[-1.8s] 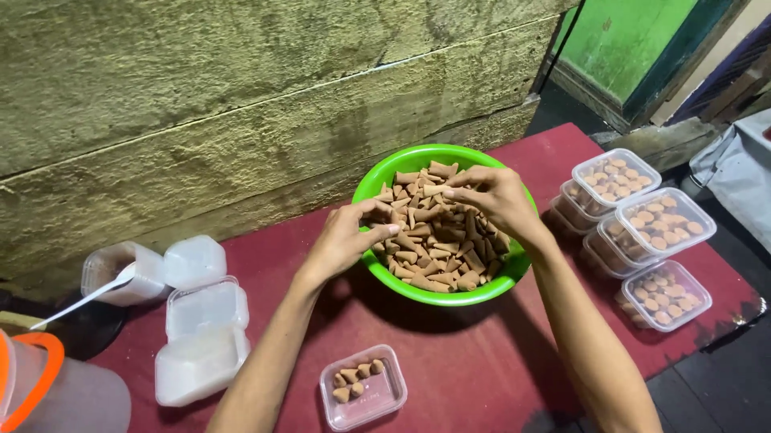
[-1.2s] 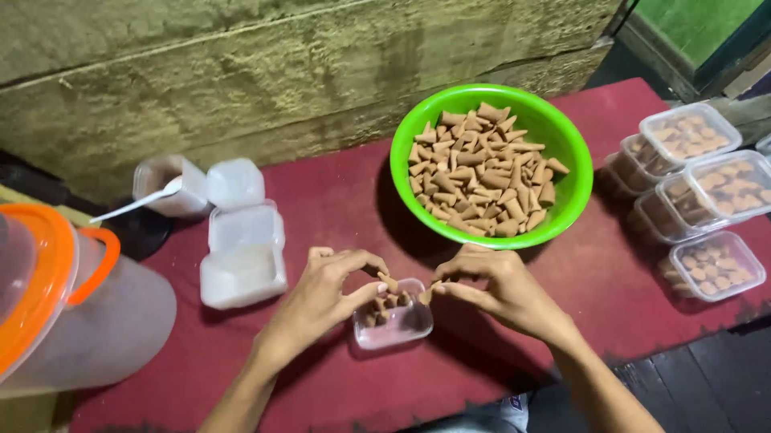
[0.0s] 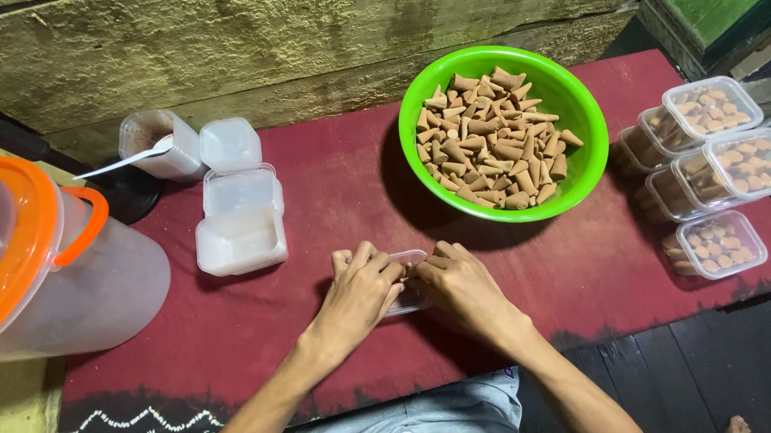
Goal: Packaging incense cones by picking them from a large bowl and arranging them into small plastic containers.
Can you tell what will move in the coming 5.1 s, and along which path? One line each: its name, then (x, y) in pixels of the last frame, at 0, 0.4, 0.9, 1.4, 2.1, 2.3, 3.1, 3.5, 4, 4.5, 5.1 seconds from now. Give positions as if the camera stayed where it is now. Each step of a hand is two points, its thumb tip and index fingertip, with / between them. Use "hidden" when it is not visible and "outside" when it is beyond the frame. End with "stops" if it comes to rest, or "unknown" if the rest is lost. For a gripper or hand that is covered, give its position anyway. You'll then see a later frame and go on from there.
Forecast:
brown incense cone: hidden hidden hidden hidden hidden hidden hidden hidden hidden (463, 96) (420, 203)
brown incense cone: hidden hidden hidden hidden hidden hidden hidden hidden hidden (520, 91) (493, 163)
left hand: (399, 289)/(395, 285) (400, 292)/(394, 284) (399, 296)/(395, 284) (402, 287)/(395, 279) (405, 244)/(405, 237) (426, 193)/(425, 183) (429, 116)/(436, 106) (432, 97)/(439, 98) (452, 118)/(452, 107) (466, 102)/(465, 88) (426, 208)/(428, 190)
right hand: (418, 283)/(426, 288) (416, 283)/(426, 288) (423, 283)/(431, 278) (429, 270)/(437, 267) (489, 171)/(491, 161) (535, 85)/(540, 73) (530, 122)/(521, 108) (543, 109)/(539, 99) (530, 108)/(527, 102) (530, 88)/(528, 72) (506, 161)/(482, 154)

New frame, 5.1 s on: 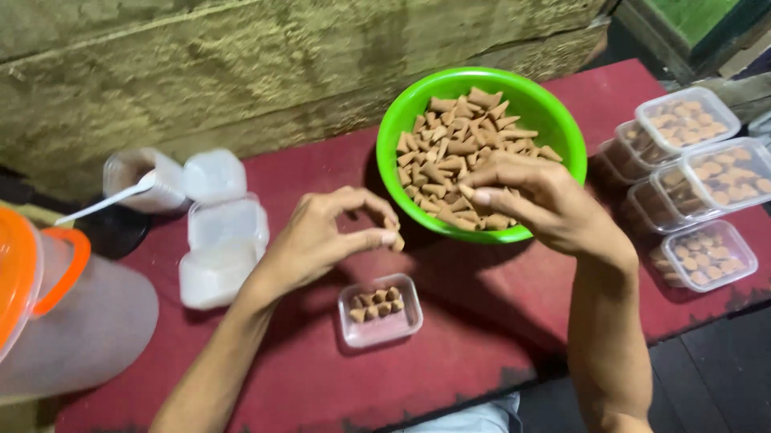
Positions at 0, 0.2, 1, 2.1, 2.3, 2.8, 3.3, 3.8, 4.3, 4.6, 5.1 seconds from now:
brown incense cone: (394, 237) (356, 322) hidden hidden hidden (359, 334) stops
brown incense cone: (466, 191) (432, 283) hidden hidden hidden (374, 328) stops
left hand: (399, 243)/(400, 224) (354, 323)/(360, 312) (362, 328)/(360, 336) (362, 334)/(356, 328) (356, 332)/(345, 325) (348, 318)/(341, 313) (397, 224)/(395, 214) (433, 169)/(433, 168) (434, 184)/(435, 175) (432, 195)/(434, 180) (449, 181)/(454, 170)
right hand: (473, 195)/(450, 188) (427, 298)/(421, 284) (379, 332)/(387, 332) (367, 336)/(377, 337) (371, 335)/(380, 334) (409, 305)/(405, 297) (485, 189)/(487, 175) (492, 165)/(495, 150) (496, 164)/(503, 136) (497, 167)/(502, 131) (504, 162)/(510, 134)

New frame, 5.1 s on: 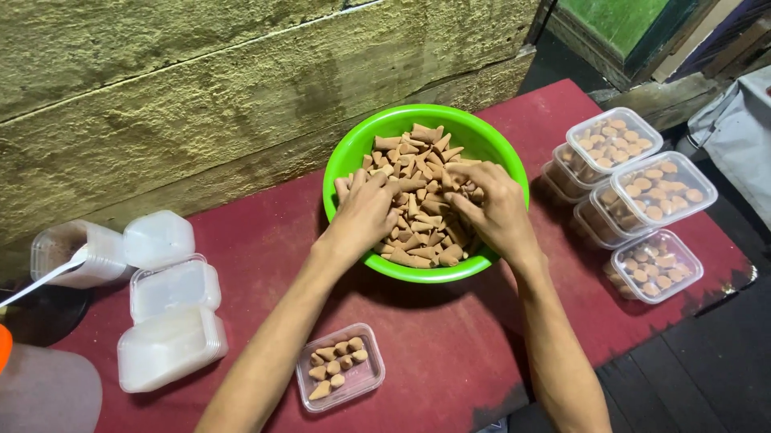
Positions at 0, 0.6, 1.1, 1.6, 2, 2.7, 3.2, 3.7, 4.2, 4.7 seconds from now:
brown incense cone: hidden hidden hidden (341, 288) (322, 391) hidden hidden hidden (338, 392) (343, 390)
brown incense cone: hidden hidden hidden (413, 269) (358, 390) (357, 385) (357, 384) (357, 384) (357, 383) hidden
left hand: (397, 217)/(401, 205) (375, 210)/(384, 204) (401, 213)/(399, 195) (345, 289)/(348, 272) (325, 397)/(329, 386) (344, 387)/(342, 384) (348, 382)/(346, 381) (345, 385)/(343, 382) (326, 399)/(324, 396) (340, 396)/(338, 391)
right hand: (445, 196)/(447, 168) (409, 227)/(406, 221) (440, 219)/(439, 204) (414, 269)/(410, 263) (360, 379)/(343, 365) (367, 392)/(375, 376) (364, 383)/(379, 376) (361, 383)/(371, 373) (366, 384)/(372, 374) (366, 380)/(374, 372)

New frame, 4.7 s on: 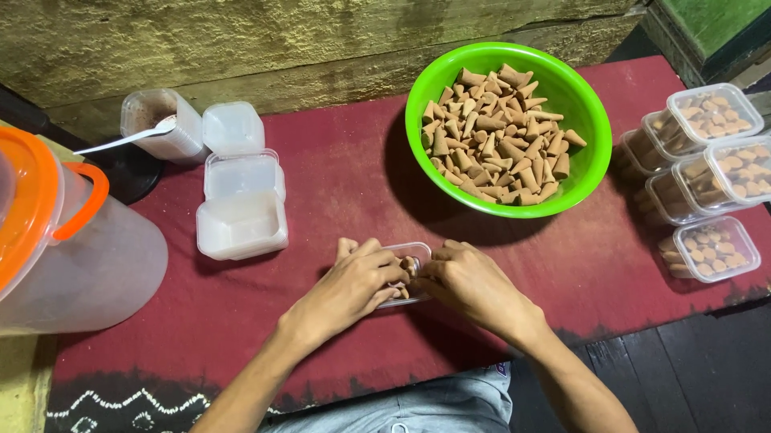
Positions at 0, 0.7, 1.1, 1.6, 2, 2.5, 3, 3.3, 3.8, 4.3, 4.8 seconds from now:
left hand: (398, 295)/(397, 290) (371, 293)/(365, 289) (372, 292)/(361, 288) (380, 290)/(373, 282) (371, 294)/(363, 289) (366, 293)/(372, 283) (372, 294)/(369, 276) (372, 292)/(367, 281) (378, 291)/(372, 281) stops
right hand: (420, 290)/(427, 285) (401, 289)/(416, 287) (400, 295)/(418, 288) (393, 293)/(407, 292) (396, 284)/(415, 286) (405, 286)/(418, 286) (400, 304)/(409, 291) (394, 283)/(410, 280) (395, 291)/(413, 286) (397, 296)/(415, 289) (413, 298)/(432, 293)

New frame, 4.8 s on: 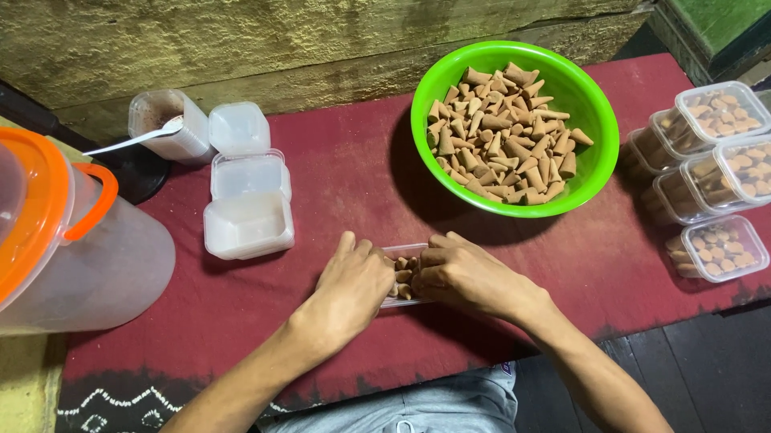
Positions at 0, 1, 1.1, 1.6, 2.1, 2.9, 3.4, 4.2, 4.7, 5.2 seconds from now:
left hand: (378, 290)/(380, 279) (373, 290)/(368, 273) (375, 289)/(370, 272) (377, 288)/(372, 274) (375, 288)/(370, 271) (371, 287)/(367, 270) (372, 285)/(366, 270) (378, 243)/(375, 232) (466, 132)/(466, 114) (482, 126)/(482, 122)
right hand: (418, 298)/(437, 293) (422, 295)/(441, 291) (422, 296)/(442, 295) (414, 299)/(428, 295) (417, 275)/(432, 274) (419, 264)/(430, 267) (421, 269)/(431, 271) (504, 204)/(504, 202) (529, 119)/(525, 112) (545, 103)/(556, 81)

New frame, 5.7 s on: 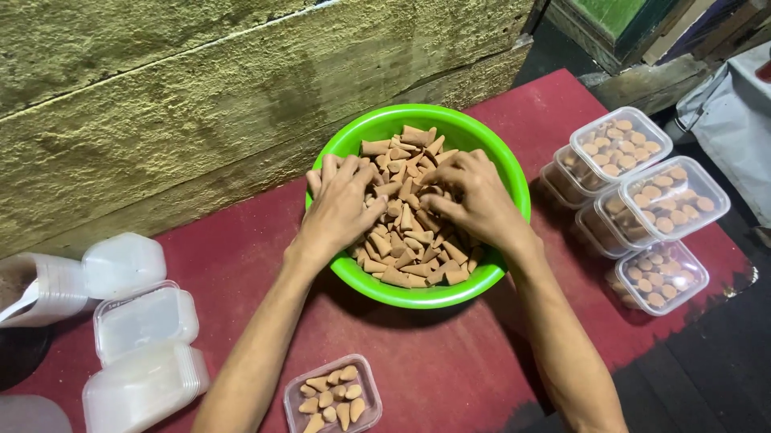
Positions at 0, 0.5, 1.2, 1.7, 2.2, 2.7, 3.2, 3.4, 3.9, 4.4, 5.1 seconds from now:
left hand: (382, 202)/(376, 190) (373, 190)/(372, 171) (378, 194)/(383, 182) (383, 200)/(386, 179) (376, 209)/(383, 180) (363, 200)/(374, 187) (347, 184)/(373, 158) (381, 180)/(384, 161) (382, 178)/(403, 161) (413, 164)/(410, 163) (420, 161)/(422, 160)
right hand: (426, 200)/(423, 184) (433, 186)/(436, 180) (470, 189)/(470, 183) (455, 168)/(458, 164) (442, 171)/(444, 175) (421, 206)/(427, 189) (459, 165)/(459, 140) (458, 175)/(459, 160) (462, 177)/(462, 164) (466, 178)/(466, 161) (500, 159)/(493, 153)

